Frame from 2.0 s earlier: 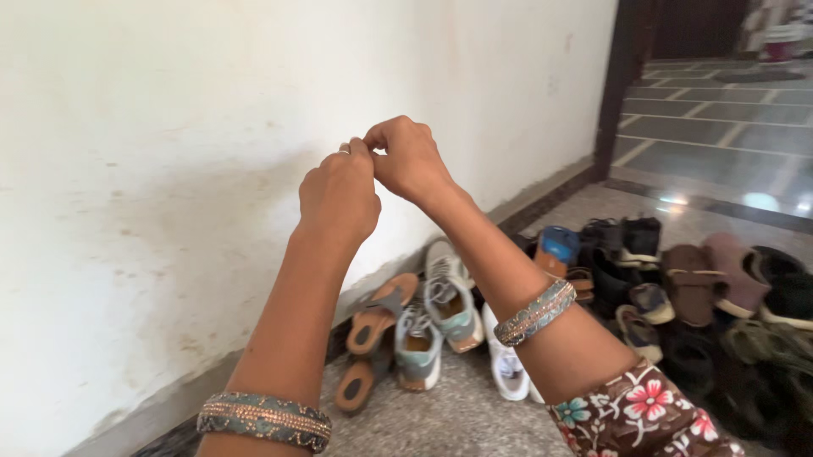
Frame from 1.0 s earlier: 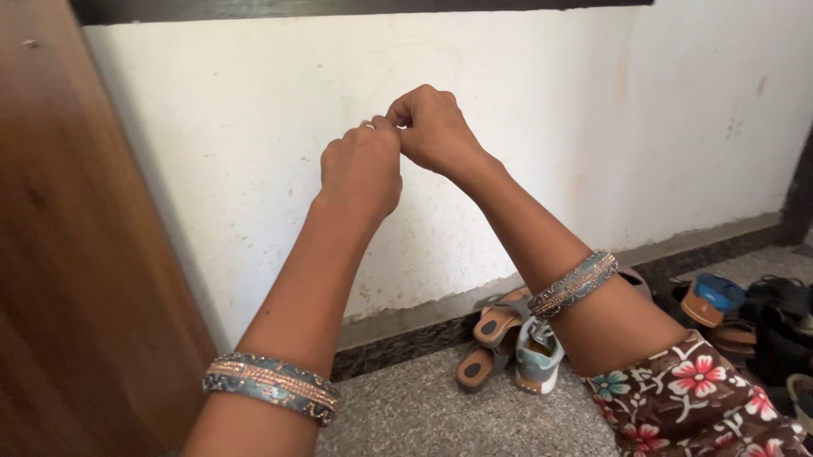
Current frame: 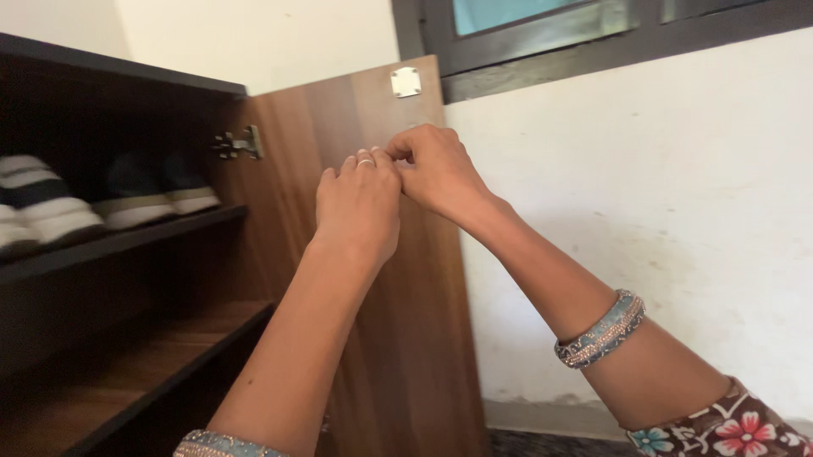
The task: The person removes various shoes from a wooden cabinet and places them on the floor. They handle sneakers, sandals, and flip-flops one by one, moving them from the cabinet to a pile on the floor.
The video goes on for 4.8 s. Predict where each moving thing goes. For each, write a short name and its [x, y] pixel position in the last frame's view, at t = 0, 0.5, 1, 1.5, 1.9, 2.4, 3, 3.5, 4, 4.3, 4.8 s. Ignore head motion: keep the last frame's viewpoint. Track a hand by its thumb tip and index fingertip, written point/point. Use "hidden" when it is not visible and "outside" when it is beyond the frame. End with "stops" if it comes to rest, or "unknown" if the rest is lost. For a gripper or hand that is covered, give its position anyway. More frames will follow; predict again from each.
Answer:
cream and grey sneaker with yellowed sole: hidden hidden outside outside outside outside outside outside outside outside [4, 31]
left hand: [373, 210]/[374, 151] [198, 209]/[194, 159] outside outside outside outside outside outside outside outside [199, 62]/[162, 8]
right hand: [388, 161]/[393, 162] [198, 152]/[215, 158] outside outside outside outside outside outside outside outside outside

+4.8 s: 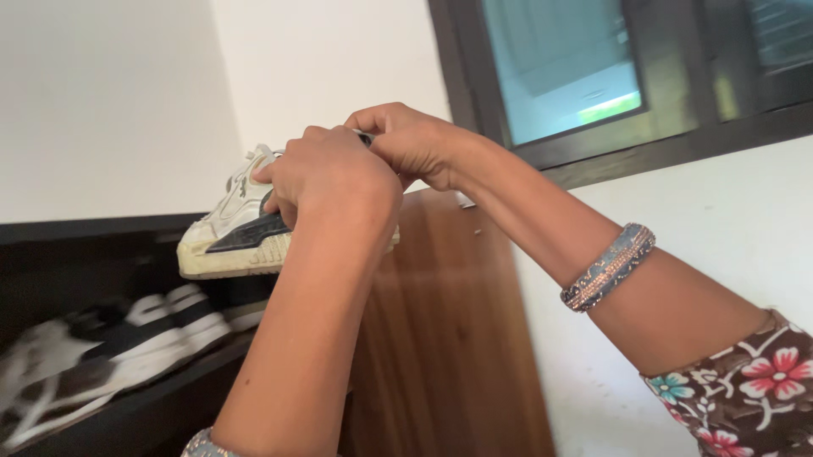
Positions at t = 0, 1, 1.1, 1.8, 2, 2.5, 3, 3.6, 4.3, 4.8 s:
cream and grey sneaker with yellowed sole: [273, 216] [617, 102] [687, 89] outside outside hidden hidden hidden hidden hidden
left hand: [359, 211]/[334, 176] [723, 99]/[662, 43] [806, 67]/[740, 18] outside unknown
right hand: [352, 170]/[339, 156] [744, 66]/[736, 29] outside outside unknown

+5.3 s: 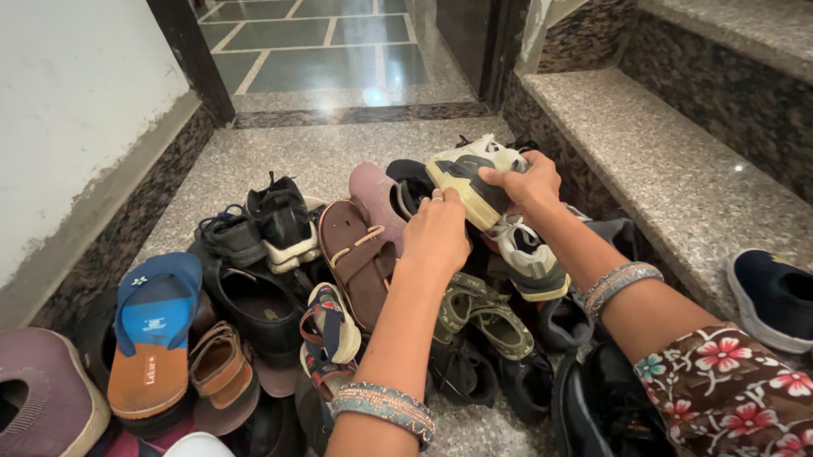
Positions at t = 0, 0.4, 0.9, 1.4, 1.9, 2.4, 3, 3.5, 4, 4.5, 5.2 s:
cream and grey sneaker with yellowed sole: [473, 178] [473, 179] [505, 213] [505, 213] [505, 213] [505, 213] hidden hidden hidden hidden hidden
left hand: [451, 233]/[447, 201] [456, 236]/[454, 205] [434, 199]/[427, 166] [373, 168]/[366, 111] outside unknown
right hand: [484, 174]/[511, 162] [482, 176]/[522, 158] [465, 145]/[476, 136] [377, 100]/[391, 96] unknown

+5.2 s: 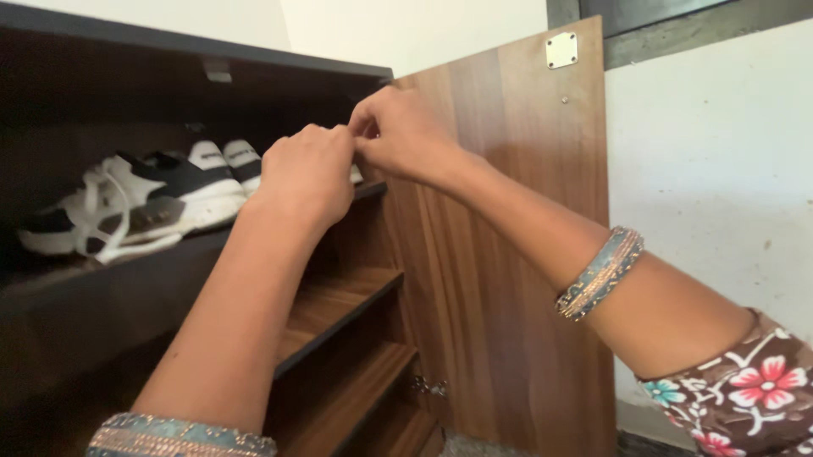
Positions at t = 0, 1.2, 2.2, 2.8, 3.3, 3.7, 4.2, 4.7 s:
white and black sneaker: [140, 203] [153, 193] [149, 181] [231, 143] [341, 84] outside outside outside
left hand: [330, 177]/[337, 158] [107, 199]/[116, 181] [164, 238]/[138, 161] [277, 215]/[246, 133] [400, 149]/[369, 115] [572, 89]/[518, 10] outside unknown
right hand: [354, 142]/[358, 139] [198, 204]/[202, 154] [195, 197]/[211, 157] [303, 162]/[312, 120] [431, 124]/[433, 73] [620, 49]/outside outside unknown

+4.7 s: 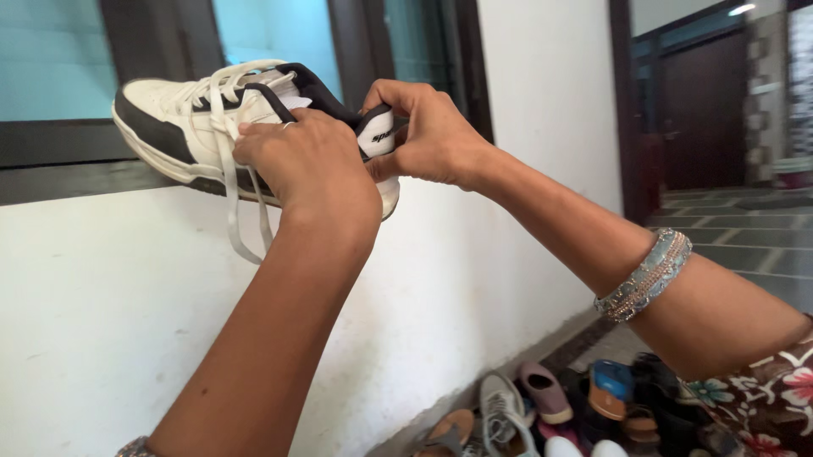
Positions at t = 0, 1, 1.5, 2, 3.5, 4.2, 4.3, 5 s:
white and black sneaker: [248, 137] [633, 180] [789, 194] outside [786, 345] [768, 341] stops
left hand: [338, 199]/[291, 124] [669, 214]/[633, 165] outside/[794, 178] outside [792, 374]/[787, 367] [754, 357]/[749, 348] [745, 348]/[739, 339] [723, 255]/[718, 246]
right hand: [366, 177]/[376, 134] [699, 196]/[709, 153] outside outside [804, 379]/outside [764, 341]/[777, 336] [759, 331]/[771, 328] [731, 232]/[731, 232]

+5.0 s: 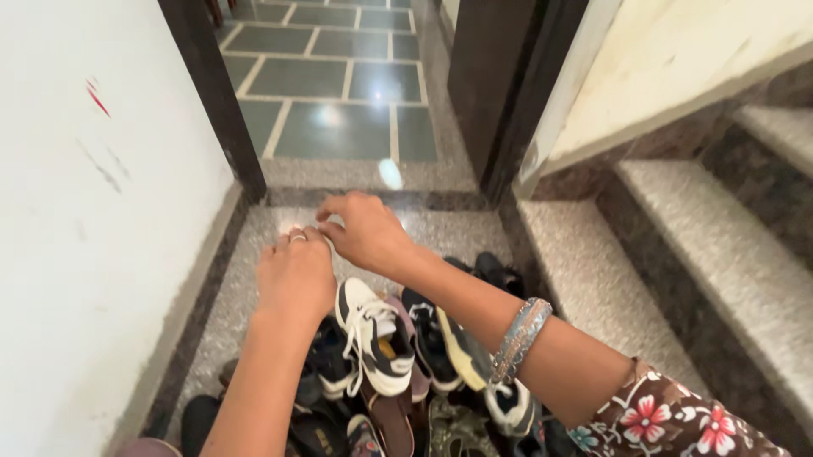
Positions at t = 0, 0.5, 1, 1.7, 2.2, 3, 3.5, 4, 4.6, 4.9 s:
left hand: [314, 263]/[308, 235] [43, 135]/[42, 58] unknown
right hand: [323, 228]/[322, 219] outside unknown

